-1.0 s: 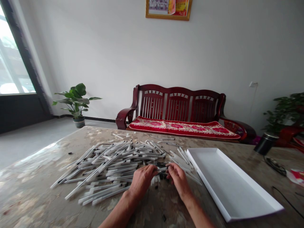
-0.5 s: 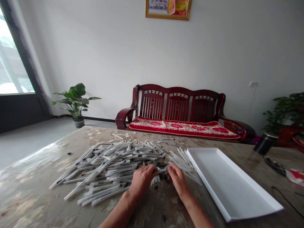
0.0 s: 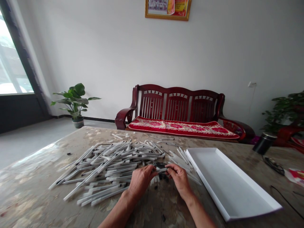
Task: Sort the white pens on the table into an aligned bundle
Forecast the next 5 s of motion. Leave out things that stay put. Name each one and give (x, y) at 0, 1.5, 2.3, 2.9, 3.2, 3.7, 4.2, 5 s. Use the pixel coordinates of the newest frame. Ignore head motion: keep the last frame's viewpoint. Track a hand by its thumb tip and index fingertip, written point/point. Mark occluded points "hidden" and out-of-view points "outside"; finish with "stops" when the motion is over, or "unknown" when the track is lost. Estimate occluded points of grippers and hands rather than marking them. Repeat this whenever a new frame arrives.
white pen: (158, 171) (158, 171) (156, 168) (153, 166) (158, 171) hidden hidden hidden
left hand: (155, 172)/(155, 173) (155, 172)/(154, 174) (152, 169)/(152, 171) (151, 168)/(151, 167) (157, 173)/(155, 172) (155, 169)/(155, 162) outside/(188, 213) (157, 178)/(161, 178)
right hand: (167, 168)/(165, 167) (167, 166)/(166, 167) (174, 162)/(174, 167) (181, 162)/(181, 165) (169, 169)/(166, 165) (185, 164)/(184, 163) (172, 172)/(167, 167) (168, 162)/(162, 156)

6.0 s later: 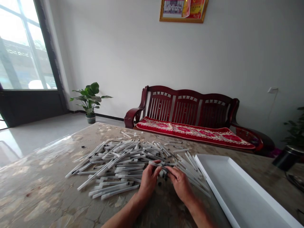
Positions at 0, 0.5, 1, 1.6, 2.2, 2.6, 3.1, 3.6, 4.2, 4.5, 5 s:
white pen: (159, 166) (160, 165) (159, 165) (158, 165) (158, 165) (157, 164) (157, 165) (146, 158) (156, 165) (160, 161) hidden
left hand: (161, 166)/(161, 164) (160, 163)/(158, 164) (159, 162)/(157, 165) (158, 162)/(156, 165) (158, 162)/(156, 165) (157, 162)/(154, 166) (157, 162)/(154, 166) (147, 156)/(145, 160) (153, 160)/(155, 163) (150, 158)/(152, 162) (155, 169)/(157, 159)
right hand: (168, 171)/(164, 166) (175, 167)/(173, 176) (173, 166)/(172, 174) (172, 168)/(171, 170) (174, 166)/(170, 170) (172, 168)/(170, 169) (172, 169)/(170, 168) (184, 165)/(182, 168) (170, 170)/(167, 174) (176, 169)/(174, 168) (183, 171)/(180, 169)

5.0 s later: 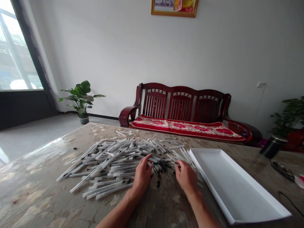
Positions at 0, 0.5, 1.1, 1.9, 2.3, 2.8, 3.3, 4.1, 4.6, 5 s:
white pen: hidden hidden hidden hidden (157, 161) (152, 161) (159, 161) (159, 167) stops
left hand: (150, 166)/(152, 156) (150, 164)/(153, 157) (170, 200)/(170, 177) (155, 177)/(159, 170) (154, 161)/(156, 157) (148, 157)/(149, 159) (155, 162)/(156, 163) (158, 168)/(158, 168) stops
right hand: (178, 166)/(175, 164) (177, 165)/(173, 160) (172, 164)/(166, 158) (179, 160)/(177, 160) (167, 164)/(163, 165) (164, 168)/(161, 166) (169, 162)/(165, 163) (166, 164)/(170, 172) (166, 165)/(169, 172) (166, 164)/(165, 166)

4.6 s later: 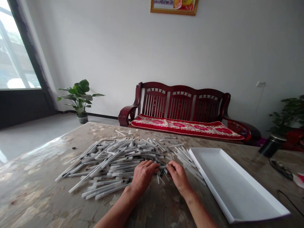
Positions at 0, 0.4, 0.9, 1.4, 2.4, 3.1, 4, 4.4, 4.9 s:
white pen: (159, 167) (158, 166) (158, 166) (158, 167) (157, 164) (150, 161) hidden hidden hidden
left hand: (158, 168)/(159, 168) (156, 168)/(158, 167) (156, 168)/(158, 168) (157, 168)/(157, 169) (154, 165)/(154, 167) (151, 162)/(152, 161) (181, 213)/(185, 198) (180, 225)/(186, 213) (144, 159)/(149, 155)
right hand: (166, 164)/(169, 172) (166, 163)/(165, 166) (167, 163)/(166, 168) (166, 164)/(165, 169) (167, 165)/(165, 164) (181, 159)/(179, 161) (182, 159)/(179, 159) (178, 162)/(174, 161) (172, 165)/(169, 164)

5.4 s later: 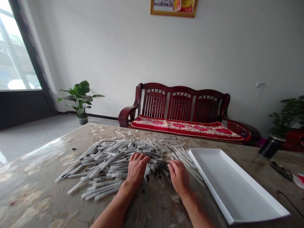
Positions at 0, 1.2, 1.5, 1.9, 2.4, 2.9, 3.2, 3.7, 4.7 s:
white pen: hidden (149, 157) (155, 163) (155, 162) (154, 162) (155, 162) (154, 162) (153, 162) (145, 155)
left hand: (147, 161)/(150, 160) (146, 155)/(145, 155) (152, 160)/(150, 160) (151, 159)/(149, 160) (151, 158)/(149, 161) (152, 159)/(149, 162) (152, 159)/(149, 162) (152, 159)/(148, 163) (143, 153)/(139, 156)
right hand: (171, 164)/(167, 162) (167, 164)/(163, 167) (167, 162)/(165, 171) (166, 163)/(165, 172) (167, 164)/(164, 165) (168, 162)/(165, 167) (166, 164)/(165, 164) (166, 166)/(165, 166) (176, 161)/(174, 163)

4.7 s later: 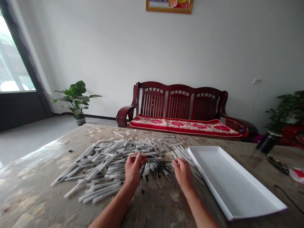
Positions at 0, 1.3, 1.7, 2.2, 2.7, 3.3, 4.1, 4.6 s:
white pen: hidden hidden hidden (158, 164) (154, 156) (149, 159) (154, 163) (153, 163)
left hand: (141, 153)/(138, 156) (146, 159)/(148, 159) (147, 159)/(148, 158) (155, 164)/(155, 164) (150, 161)/(150, 162) (155, 161)/(152, 161) (156, 163)/(153, 164) (156, 163)/(153, 164)
right hand: (175, 160)/(173, 162) (172, 161)/(169, 158) (170, 161)/(169, 155) (167, 161)/(166, 168) (168, 162)/(165, 160) (164, 164)/(162, 174) (163, 164)/(161, 171) (163, 164)/(161, 170)

